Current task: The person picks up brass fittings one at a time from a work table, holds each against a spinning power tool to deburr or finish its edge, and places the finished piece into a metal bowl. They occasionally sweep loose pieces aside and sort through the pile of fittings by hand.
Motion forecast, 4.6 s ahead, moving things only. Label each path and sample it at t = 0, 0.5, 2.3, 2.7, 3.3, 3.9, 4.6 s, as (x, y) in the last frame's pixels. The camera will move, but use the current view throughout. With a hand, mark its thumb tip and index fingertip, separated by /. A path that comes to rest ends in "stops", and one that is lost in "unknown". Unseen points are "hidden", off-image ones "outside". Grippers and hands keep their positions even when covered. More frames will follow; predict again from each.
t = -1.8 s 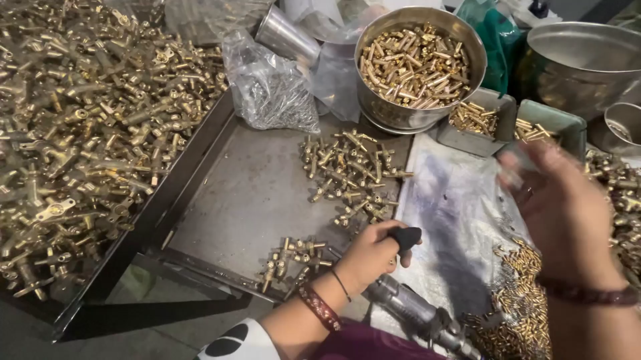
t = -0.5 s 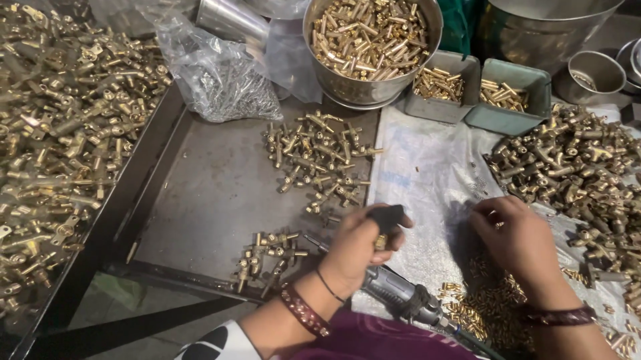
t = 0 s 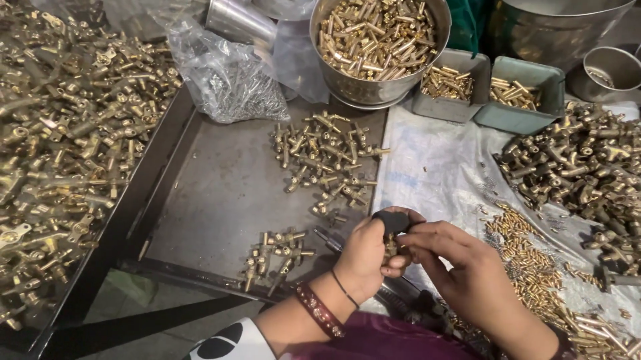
grey pneumatic power tool: (405, 296) (405, 296) hidden (521, 327) (499, 334) (510, 307) (508, 319)
brass valve fitting: (391, 246) (392, 249) (338, 282) (398, 312) (355, 277) (352, 280) (350, 280)
left hand: (390, 217)/(414, 222) (396, 219)/(419, 224) (355, 321)/(348, 306) (410, 352)/(406, 319) (360, 243)/(377, 270) (348, 249)/(374, 252) (347, 254)/(372, 254)

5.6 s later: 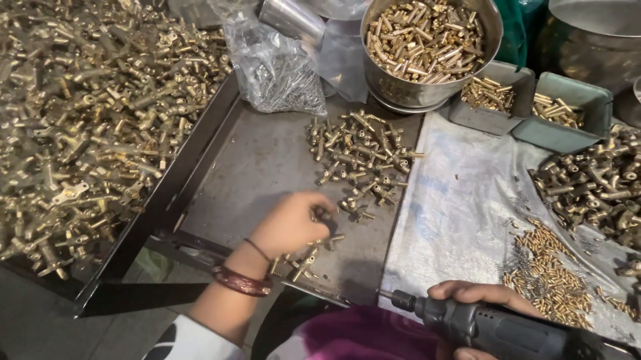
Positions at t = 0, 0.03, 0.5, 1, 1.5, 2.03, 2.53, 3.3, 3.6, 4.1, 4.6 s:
grey pneumatic power tool: (501, 331) (502, 331) (521, 329) (524, 326) (529, 330) (514, 326) (507, 330) (513, 334) (504, 338) (509, 339) (509, 329)
brass valve fitting: (319, 214) (315, 207) (373, 268) (375, 263) (376, 274) hidden hidden hidden hidden hidden hidden
brass valve fitting: (294, 234) (294, 234) (294, 234) (294, 234) (294, 234) (301, 213) (307, 197) (373, 259) (375, 265) (377, 271) hidden
brass valve fitting: (329, 241) (329, 241) (329, 241) (329, 241) (329, 241) (329, 241) (329, 241) (329, 241) (329, 241) (329, 241) (344, 241)
left hand: (323, 227)/(329, 209) (318, 219)/(329, 201) (380, 237)/(388, 257) (381, 229)/(399, 261) (392, 243)/(410, 264) (307, 214)/(288, 191) (313, 216)/(320, 201) (376, 225)/(393, 258) (379, 237)/(396, 260) (383, 248)/(402, 264) (332, 219)/(323, 184)
right hand: (455, 344)/(459, 295) (455, 344)/(460, 296) (472, 342)/(489, 290) (479, 344)/(490, 288) (489, 348)/(490, 289) (471, 339)/(477, 289) (464, 342)/(471, 294) (467, 346)/(482, 296) (475, 344)/(477, 302) (499, 339)/(473, 303) (463, 337)/(472, 293)

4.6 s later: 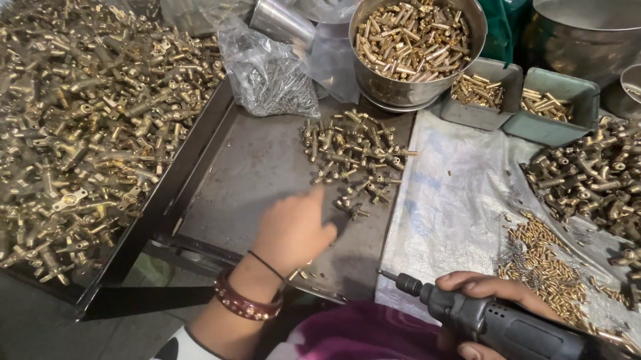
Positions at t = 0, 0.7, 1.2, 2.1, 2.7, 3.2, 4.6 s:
grey pneumatic power tool: (503, 324) (508, 323) (507, 321) (501, 333) (466, 348) (464, 350) (469, 346)
brass valve fitting: (336, 239) (354, 240) (360, 247) (373, 263) (376, 266) (375, 272) hidden
brass valve fitting: (302, 262) (302, 262) (302, 262) (302, 262) (302, 262) (302, 262) (331, 241)
left hand: (326, 219)/(317, 185) (357, 220)/(366, 211) (352, 281)/(349, 264) (377, 232)/(387, 260) (379, 244)/(394, 260) (383, 246)/(398, 266) (324, 249)/(332, 231)
right hand: (458, 333)/(466, 289) (463, 334)/(473, 286) (460, 333)/(470, 286) (459, 347)/(466, 298) (476, 351)/(448, 332) (467, 353)/(445, 336) (465, 342)/(440, 321)

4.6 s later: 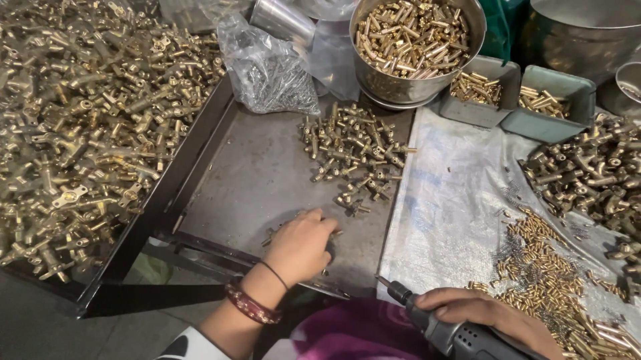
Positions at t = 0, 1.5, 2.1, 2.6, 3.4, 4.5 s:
grey pneumatic power tool: (469, 340) (513, 320) (518, 322) (503, 320) (496, 320) (508, 310)
brass valve fitting: (330, 238) (367, 267) (371, 275) hidden hidden hidden
brass valve fitting: (272, 236) (272, 236) (272, 236) (284, 227) (299, 214) (361, 261)
left hand: (324, 246)/(331, 229) (376, 237)/(397, 254) (375, 256)/(400, 257) (301, 200)/(292, 174) (298, 229)/(296, 210) (366, 231)/(388, 251)
right hand: (464, 337)/(439, 316) (475, 341)/(481, 284) (478, 345)/(478, 286) (457, 336)/(462, 285) (450, 331)/(455, 285) (469, 334)/(472, 277)

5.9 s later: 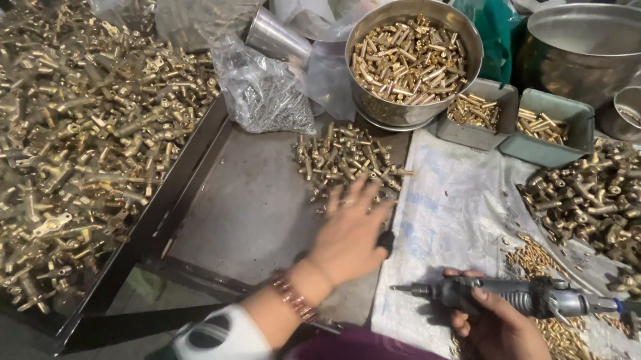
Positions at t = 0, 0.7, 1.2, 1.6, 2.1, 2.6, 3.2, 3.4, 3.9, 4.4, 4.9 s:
grey pneumatic power tool: (506, 297) (513, 307) (513, 306) (517, 310) (512, 300) (522, 306) (508, 311) (512, 322) (503, 306) (426, 190) (351, 159)
small heap of brass fittings: (348, 165) (286, 163) (238, 186) (240, 187) (229, 189) (246, 187) (232, 194) stops
left hand: (376, 244)/(382, 195) (332, 202)/(331, 161) (354, 170)/(351, 138) (340, 164)/(340, 142) (249, 174)/(255, 152) (269, 221)/(285, 189) (441, 250)/(463, 199) (443, 261)/(462, 217) (321, 177)/(322, 164) (383, 233)/(394, 194) (353, 201)/(350, 185)
right hand: (481, 293)/(466, 276) (484, 305)/(473, 285) (483, 305)/(472, 287) (492, 307)/(476, 288) (490, 302)/(475, 284) (500, 304)/(485, 288) (477, 320)/(471, 288) (470, 331)/(468, 296) (517, 298)/(482, 292) (414, 208)/(414, 207) (369, 188)/(369, 168)

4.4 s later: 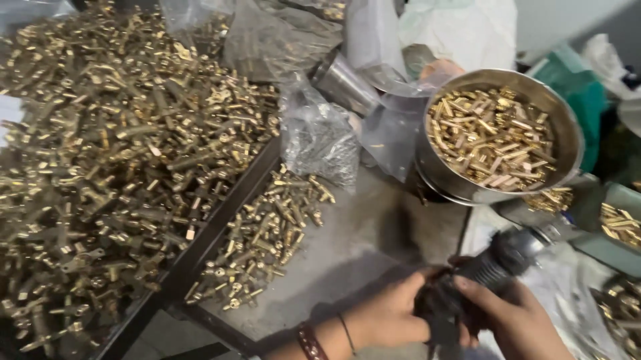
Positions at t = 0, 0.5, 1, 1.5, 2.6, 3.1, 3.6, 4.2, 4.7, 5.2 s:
grey pneumatic power tool: (486, 275) (404, 222) (386, 210) (341, 197) (332, 198) (331, 195) (329, 192) (325, 189) (335, 186) (319, 189)
left hand: (437, 322)/(453, 277) (403, 273)/(402, 254) (394, 250)/(386, 237) (367, 229)/(356, 221) (361, 222)/(351, 221) (361, 222)/(350, 219) (358, 218)/(346, 212) (353, 211)/(342, 210) (358, 214)/(351, 213) (348, 207)/(341, 207)
right hand: (466, 289)/(461, 284) (419, 258)/(419, 232) (413, 242)/(408, 230) (428, 276)/(455, 233) (468, 293)/(503, 269) unknown

